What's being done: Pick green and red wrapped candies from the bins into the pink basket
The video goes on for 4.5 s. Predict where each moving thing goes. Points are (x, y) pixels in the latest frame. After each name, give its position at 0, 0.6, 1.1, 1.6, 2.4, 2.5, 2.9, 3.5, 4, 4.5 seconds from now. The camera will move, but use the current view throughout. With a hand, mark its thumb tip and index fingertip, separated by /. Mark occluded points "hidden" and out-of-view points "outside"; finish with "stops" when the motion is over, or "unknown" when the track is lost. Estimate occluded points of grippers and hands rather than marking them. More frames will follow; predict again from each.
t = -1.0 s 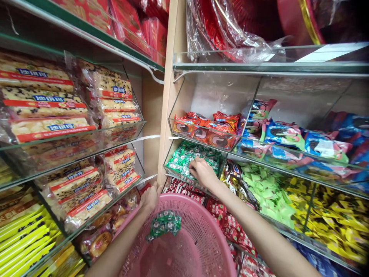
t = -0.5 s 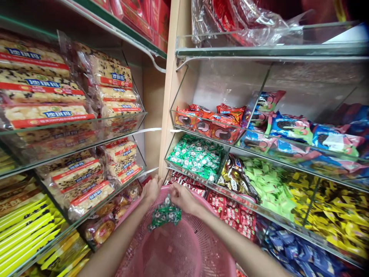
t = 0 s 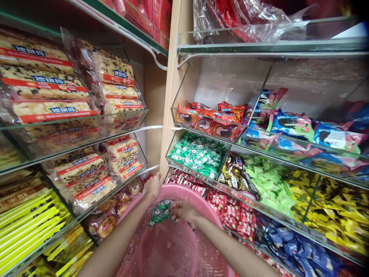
pink plastic basket: (171, 241) (170, 240) (171, 229) (174, 229) (172, 236) (172, 236) (173, 233) (174, 227) (175, 227) (175, 233)
green wrapped candy: hidden hidden hidden hidden hidden hidden hidden hidden (197, 167) (171, 192)
right hand: (172, 211)/(170, 210) (174, 216)/(171, 214) (171, 216)/(170, 213) (199, 170)/(191, 165) unknown

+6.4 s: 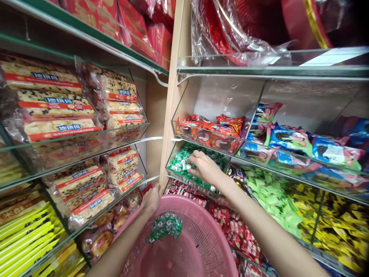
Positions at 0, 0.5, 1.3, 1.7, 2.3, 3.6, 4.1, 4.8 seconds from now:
pink plastic basket: (175, 249) (172, 255) (168, 250) (165, 256) (169, 256) (167, 262) (165, 261) (169, 250)
small heap of green wrapped candies: (165, 226) (163, 229) (159, 229) (154, 241) (163, 242) (160, 234) (156, 234) (161, 229)
green wrapped candy: (189, 165) (166, 215) hidden hidden hidden hidden hidden hidden
left hand: (163, 188)/(160, 189) (163, 188)/(160, 190) (163, 188)/(160, 190) (158, 198)/(156, 203) (167, 204)/(161, 210) (166, 197)/(157, 206) (165, 198)/(156, 206) (165, 195)/(157, 202)
right hand: (189, 172)/(188, 167) (168, 220)/(168, 217) (162, 222)/(162, 217) (156, 230)/(155, 226) (172, 213)/(168, 210) (164, 214)/(166, 215) (162, 218)/(165, 216) (190, 174)/(188, 174)

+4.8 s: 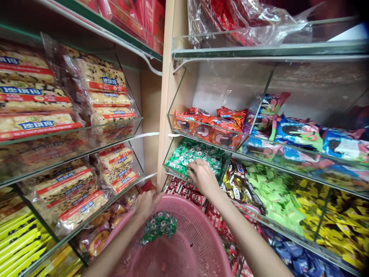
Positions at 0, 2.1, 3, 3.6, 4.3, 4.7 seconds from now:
pink plastic basket: (168, 248) (164, 255) (164, 253) (167, 255) (168, 251) (169, 248)

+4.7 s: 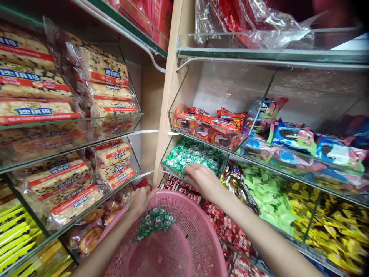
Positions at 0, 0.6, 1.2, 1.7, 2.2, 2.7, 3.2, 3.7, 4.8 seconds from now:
pink plastic basket: (162, 245) (163, 249) (162, 250) (161, 250) (159, 248) (161, 238) (162, 236) (160, 242) (157, 237)
green wrapped candy: hidden (196, 163) (166, 209) (169, 212) hidden hidden hidden hidden hidden
right hand: (190, 177)/(186, 178) (202, 165)/(198, 165) (167, 213)/(166, 212) (173, 220)/(168, 215) (174, 221)/(168, 218) (173, 192)/(170, 189) (189, 162)/(190, 160) (184, 167)/(183, 163) (166, 220)/(165, 215)

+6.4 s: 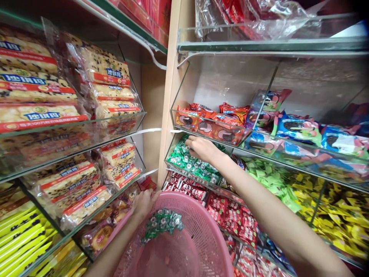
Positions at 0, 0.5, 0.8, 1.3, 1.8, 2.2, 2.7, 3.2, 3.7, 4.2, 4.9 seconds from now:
pink plastic basket: (169, 247) (169, 246) (167, 246) (167, 237) (169, 234) (168, 231) (168, 230) (168, 239) (167, 241) (166, 241) (167, 228)
green wrapped candy: (187, 147) (175, 204) hidden hidden hidden hidden hidden hidden hidden hidden hidden
green wrapped candy: hidden hidden hidden hidden hidden hidden (198, 150) (192, 152) (171, 203) hidden hidden
right hand: (191, 149)/(188, 148) (177, 210)/(174, 206) (180, 216)/(176, 213) (173, 213)/(172, 206) (205, 160)/(199, 160) (204, 158)/(197, 157) (206, 154)/(200, 155) (198, 160)/(191, 158) (174, 207)/(169, 205) (179, 206)/(171, 206) (173, 199)/(169, 199)

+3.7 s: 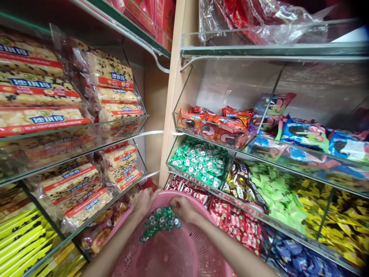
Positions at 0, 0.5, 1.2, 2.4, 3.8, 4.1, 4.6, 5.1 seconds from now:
pink plastic basket: (168, 245) (166, 246) (168, 233) (167, 244) (164, 233) (166, 231) (166, 234) (166, 238)
small heap of green wrapped candies: (161, 222) (160, 223) (161, 224) (158, 226) (158, 227) (160, 227) (160, 228) (159, 230)
left hand: (159, 190)/(152, 197) (160, 191)/(153, 197) (160, 191)/(154, 197) (156, 192)/(150, 199) (156, 195)/(151, 201) (158, 196)/(152, 202) (161, 199)/(154, 203) (158, 200)/(151, 205)
right hand: (176, 210)/(170, 209) (180, 210)/(172, 209) (174, 203)/(170, 202) (201, 158)/(197, 159) (172, 209)/(169, 209) (174, 210)/(171, 212) (172, 205)/(167, 208) (197, 173)/(196, 159)

